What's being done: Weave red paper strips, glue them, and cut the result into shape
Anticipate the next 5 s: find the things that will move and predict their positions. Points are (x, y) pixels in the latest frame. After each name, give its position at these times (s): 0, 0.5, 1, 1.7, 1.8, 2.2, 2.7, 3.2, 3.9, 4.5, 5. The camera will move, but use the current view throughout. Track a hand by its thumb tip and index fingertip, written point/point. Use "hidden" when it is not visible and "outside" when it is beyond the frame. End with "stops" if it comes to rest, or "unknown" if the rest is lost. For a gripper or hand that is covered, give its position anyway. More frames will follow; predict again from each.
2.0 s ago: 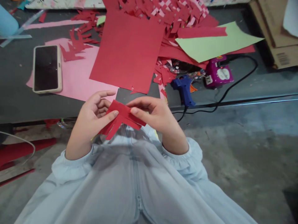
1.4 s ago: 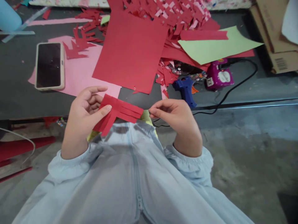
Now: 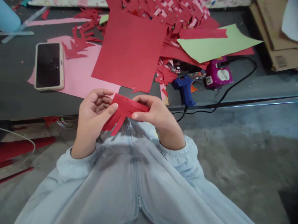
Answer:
L-shaped woven red paper strips: (122, 107) (119, 107) (115, 103) (117, 108) (117, 108) (116, 108) (115, 110) (116, 108) (119, 106) (123, 110) (121, 106)
left hand: (118, 105)/(111, 96) (115, 104)/(109, 94) (109, 99)/(101, 94) (121, 108)/(116, 105) (123, 109)/(117, 109) (122, 109)/(118, 110) (126, 111)/(119, 117) (124, 108)/(120, 112) (117, 104)/(119, 110) (129, 118)/(127, 111) (127, 113)/(124, 106)
right hand: (129, 116)/(132, 109) (138, 102)/(142, 106) (149, 98)/(144, 104) (133, 108)/(144, 113) (134, 107)/(144, 113) (134, 106)/(142, 109) (133, 108)/(139, 110) (135, 106)/(143, 108) (143, 95)/(144, 106) (137, 99)/(142, 104) (137, 105)/(139, 100)

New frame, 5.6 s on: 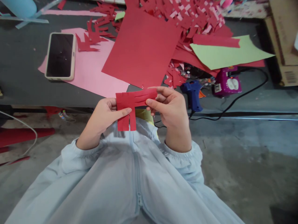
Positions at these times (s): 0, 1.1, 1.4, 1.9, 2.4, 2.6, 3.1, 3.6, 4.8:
L-shaped woven red paper strips: (129, 103) (136, 103) (137, 100) (131, 98) (133, 100) (134, 102) (133, 107) (131, 111) (131, 113)
left hand: (136, 111)/(133, 103) (124, 103)/(133, 92) (116, 96)/(120, 102) (128, 100)/(124, 112) (129, 101)/(125, 112) (130, 105)/(127, 114) (128, 108)/(121, 117) (133, 113)/(129, 118) (132, 116)/(126, 122)
right hand: (144, 101)/(148, 92) (140, 106)/(141, 112) (142, 102)/(143, 105) (143, 96)/(140, 107) (144, 100)/(144, 104) (139, 100)/(141, 104) (137, 106)/(140, 106) (146, 94)/(148, 99) (151, 97)/(153, 101)

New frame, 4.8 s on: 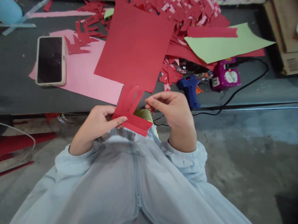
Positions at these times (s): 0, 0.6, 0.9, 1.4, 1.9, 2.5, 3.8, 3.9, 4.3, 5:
L-shaped woven red paper strips: (127, 115) (128, 114) (126, 113) (127, 114) (123, 110) (116, 105) (117, 98) (120, 99) (126, 103) (127, 104)
left hand: (127, 118)/(122, 125) (129, 117)/(125, 122) (127, 117)/(123, 124) (129, 117)/(125, 122) (125, 114)/(119, 123) (119, 108)/(115, 114) (116, 103)/(116, 115) (120, 105)/(118, 116) (126, 109)/(123, 121) (126, 109)/(123, 118)
right hand: (145, 99)/(148, 101) (132, 107)/(138, 110) (154, 89)/(156, 94) (133, 113)/(136, 115) (149, 100)/(152, 104) (149, 110)/(152, 113) (138, 113)/(144, 114) (133, 110)/(136, 105) (134, 102)/(137, 107) (135, 104)/(135, 104)

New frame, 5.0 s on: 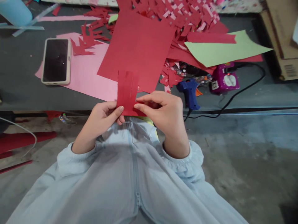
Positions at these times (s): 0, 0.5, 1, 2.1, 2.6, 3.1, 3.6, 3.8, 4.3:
L-shaped woven red paper strips: (128, 103) (127, 103) (127, 105) (128, 102) (117, 103) (105, 94) (101, 95) (99, 92) (97, 96)
left hand: (127, 108)/(124, 117) (124, 107)/(122, 117) (118, 104)/(125, 95) (120, 106)/(113, 82) (105, 100)/(106, 95) (84, 103)/(93, 88) (83, 103)/(94, 90) (82, 101)/(92, 88) (78, 95)/(87, 91)
right hand: (136, 104)/(136, 104) (159, 91)/(160, 103) (143, 108)/(146, 112) (134, 108)/(140, 112) (139, 98)/(145, 109) (118, 87)/(127, 100) (103, 79)/(114, 93) (100, 76)/(109, 89) (95, 74)/(103, 84)

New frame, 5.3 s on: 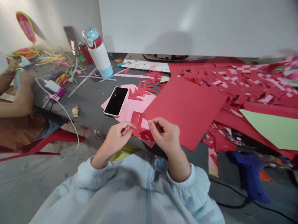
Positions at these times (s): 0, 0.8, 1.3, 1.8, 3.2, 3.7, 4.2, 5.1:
scissors with red and yellow handles: (62, 78) (62, 78) hidden hidden (67, 75) (75, 81) (75, 98) (114, 98)
left hand: (131, 130)/(135, 131) (99, 96)/(101, 94) unknown
right hand: (149, 122)/(151, 129) (148, 122)/(149, 128) (147, 120)/(149, 128) (147, 119)/(148, 125) (144, 121)/(146, 127) (93, 125)/(96, 124) (87, 111)/(83, 116) (126, 114)/(123, 119)

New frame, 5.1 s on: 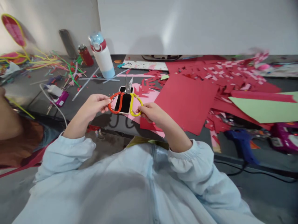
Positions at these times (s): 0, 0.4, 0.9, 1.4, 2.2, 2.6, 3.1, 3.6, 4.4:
L-shaped woven red paper strips: (148, 123) (148, 123) (148, 123) (148, 123) (148, 123) (148, 119) (152, 111) (156, 112) (166, 118)
scissors with red and yellow handles: (127, 96) (153, 100) (189, 103) (205, 115) (209, 134) (210, 137) (197, 149) (185, 150) (184, 146)
left hand: (112, 103)/(111, 104) (141, 107)/(137, 107) (176, 117)/(171, 114) (196, 136)/(187, 130) (147, 124)/(141, 121) (150, 124)/(141, 118) (160, 117)/(152, 118) (165, 118)/(158, 119) (176, 123)/(170, 128)
right hand: (138, 109)/(137, 113) (162, 115)/(161, 121) (191, 122)/(187, 119) (186, 129)/(190, 123) (205, 150)/(200, 142) (212, 153)/(199, 143) (213, 172)/(185, 154) (206, 175)/(175, 156) (192, 163)/(173, 150)

